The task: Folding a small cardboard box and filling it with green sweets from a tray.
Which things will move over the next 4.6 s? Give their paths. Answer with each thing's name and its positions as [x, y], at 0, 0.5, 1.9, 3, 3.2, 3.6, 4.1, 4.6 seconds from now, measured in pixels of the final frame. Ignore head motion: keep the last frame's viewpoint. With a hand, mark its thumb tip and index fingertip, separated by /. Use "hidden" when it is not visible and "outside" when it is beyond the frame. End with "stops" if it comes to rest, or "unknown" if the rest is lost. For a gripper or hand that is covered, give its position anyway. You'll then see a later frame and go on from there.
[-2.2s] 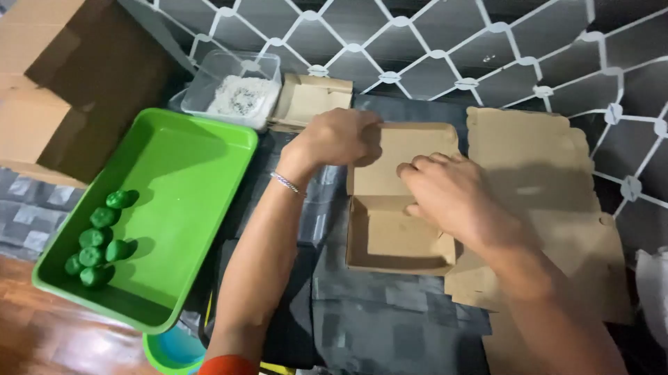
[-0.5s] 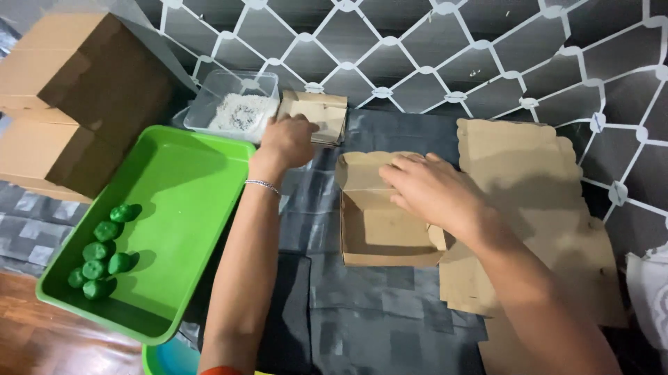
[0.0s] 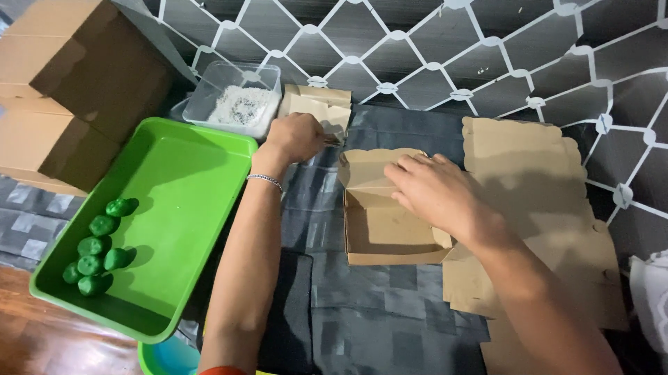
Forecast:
small cardboard box: [395, 209] [395, 210] [391, 204] [389, 199] [386, 199] [384, 196] [389, 195] [393, 187]
brown paper liner sheet: [318, 112] [326, 109] [375, 224] [381, 221] [378, 226] [372, 220] [369, 223] [372, 215]
left hand: [318, 139]/[323, 139] [306, 108]/[312, 98] [366, 161]/[375, 139] [375, 182]/[383, 141] [373, 195]/[377, 142] [373, 182]/[379, 141] [367, 183]/[379, 142] [352, 182]/[373, 133]
right hand: [396, 196]/[394, 178] [399, 194]/[396, 177] [410, 224]/[403, 227] [407, 243]/[384, 219] [411, 242]/[379, 226] [386, 235]/[379, 224] [383, 243]/[369, 215] [392, 236]/[370, 198]

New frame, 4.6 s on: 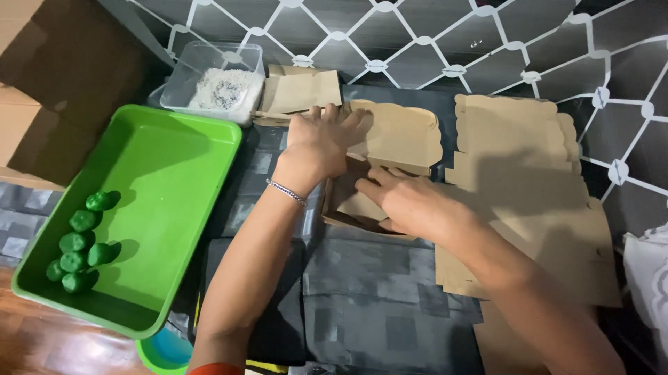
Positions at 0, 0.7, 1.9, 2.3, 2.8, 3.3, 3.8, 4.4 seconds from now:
small cardboard box: [383, 170] [383, 170] [381, 175] [380, 174] [380, 173] [380, 170] [371, 169] [367, 165]
left hand: [341, 166]/[361, 113] [346, 232]/[347, 224] [324, 233]/[320, 232] [336, 226]/[363, 201] [343, 237]/[333, 228] [338, 234]/[335, 233] [337, 224]/[345, 223] [340, 222]/[344, 226]
right hand: [383, 221]/[360, 182] [375, 223]/[364, 190] [389, 225]/[402, 218] [389, 207]/[392, 204] [386, 210]/[387, 198] [376, 218]/[358, 195] [377, 221]/[363, 199] [387, 201]/[373, 185]

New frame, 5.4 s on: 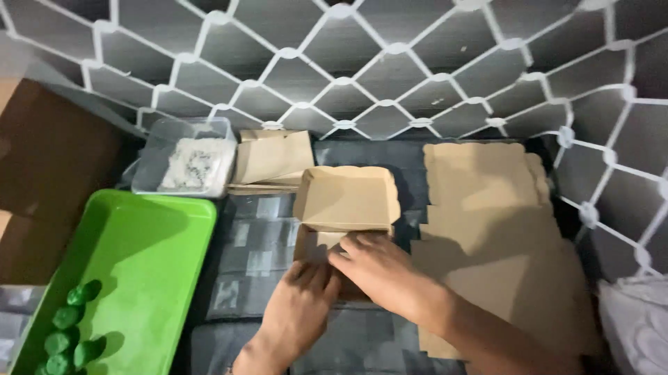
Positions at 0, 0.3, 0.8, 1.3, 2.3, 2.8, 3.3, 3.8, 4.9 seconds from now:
brown paper liner sheet: [328, 251] [339, 252] [336, 265] [331, 273] [336, 267] [333, 271] [330, 276] stops
round green sweet: [87, 353] [87, 353] [87, 353] [87, 353] [87, 353] [87, 353] hidden hidden [327, 246]
left hand: [320, 299]/[332, 281] [326, 298]/[333, 283] [329, 296]/[333, 293] [325, 310]/[313, 276] [329, 303]/[319, 276] [250, 315]/[246, 291] [96, 366]/[91, 325] [91, 345]/[81, 327] [298, 240]/[292, 228]
right hand: [358, 271]/[336, 259] [377, 258]/[364, 260] [363, 263]/[361, 267] [344, 274]/[327, 263] [366, 263]/[347, 259] [303, 283]/[296, 286] outside [190, 369]/[164, 371] [332, 260]/[324, 243]

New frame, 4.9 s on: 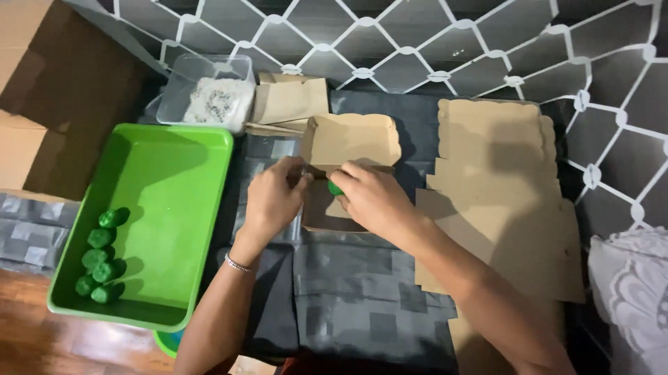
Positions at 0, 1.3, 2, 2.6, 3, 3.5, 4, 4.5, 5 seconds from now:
round green sweet: [335, 186] [322, 187] stops
round green sweet: [99, 237] [99, 237] [99, 237] [130, 219] [155, 204] [191, 182] [349, 152] [348, 184] [344, 189]
left hand: [308, 177]/[303, 166] [303, 180]/[306, 175] [303, 181]/[307, 174] [121, 240]/[109, 242] [102, 247]/[103, 241] [207, 195]/[190, 170] [359, 162]/[339, 150] [327, 175]/[310, 131] [324, 180]/[312, 122]
right hand: [340, 197]/[333, 181] [335, 195]/[346, 205] [345, 193]/[357, 205] [354, 221]/[372, 226] [355, 214]/[375, 225] [343, 208]/[345, 214] [355, 171]/[346, 143] [352, 193]/[346, 178] [350, 191]/[344, 185]

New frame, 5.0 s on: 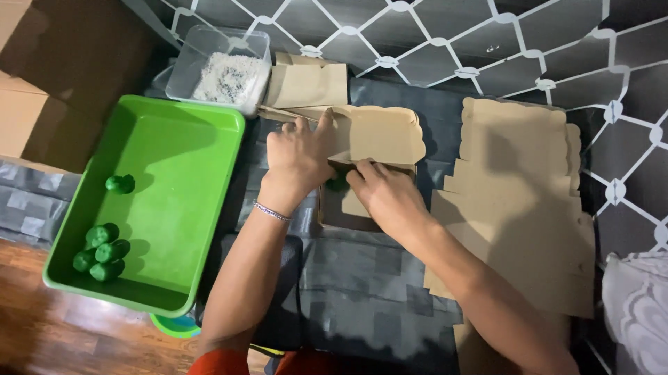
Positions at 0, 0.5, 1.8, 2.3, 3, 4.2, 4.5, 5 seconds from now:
round green sweet: [115, 184] [115, 184] [115, 184] [124, 181] hidden [374, 195] [374, 184] [371, 182]
left hand: [335, 174]/[328, 112] [334, 172]/[327, 114] [324, 156]/[312, 111] [135, 164]/[120, 163] [197, 158]/[194, 134] [349, 180]/[350, 104] [345, 187]/[353, 111] [342, 186]/[352, 112]
right hand: [361, 188]/[357, 182] [357, 200]/[360, 184] [347, 247]/[345, 226] [360, 239]/[368, 229] [365, 198]/[363, 180] [370, 200]/[390, 198] [377, 179]/[390, 181] [382, 186]/[388, 187]

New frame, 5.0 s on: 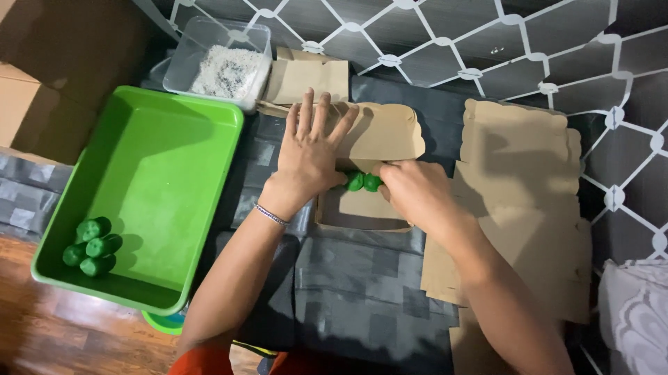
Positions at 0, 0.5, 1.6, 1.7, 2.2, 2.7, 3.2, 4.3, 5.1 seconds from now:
round green sweet: [90, 229] [90, 229] [130, 179] [182, 155] [358, 180] [347, 207] [340, 204] [335, 200] [335, 200]
left hand: [342, 185]/[354, 111] [326, 169]/[330, 113] [136, 184]/[133, 183] [185, 160]/[188, 142] [347, 185]/[356, 140] [312, 181]/[318, 149] [316, 190]/[322, 163] [310, 197]/[319, 171] [104, 249]/[92, 242]
right hand: [382, 187]/[388, 188] [378, 194]/[384, 185] [386, 194]/[392, 196] [389, 190]/[399, 194] [355, 201]/[352, 166] [346, 216]/[340, 198] [357, 212]/[365, 211] [358, 216]/[362, 225] [382, 232]/[394, 234]

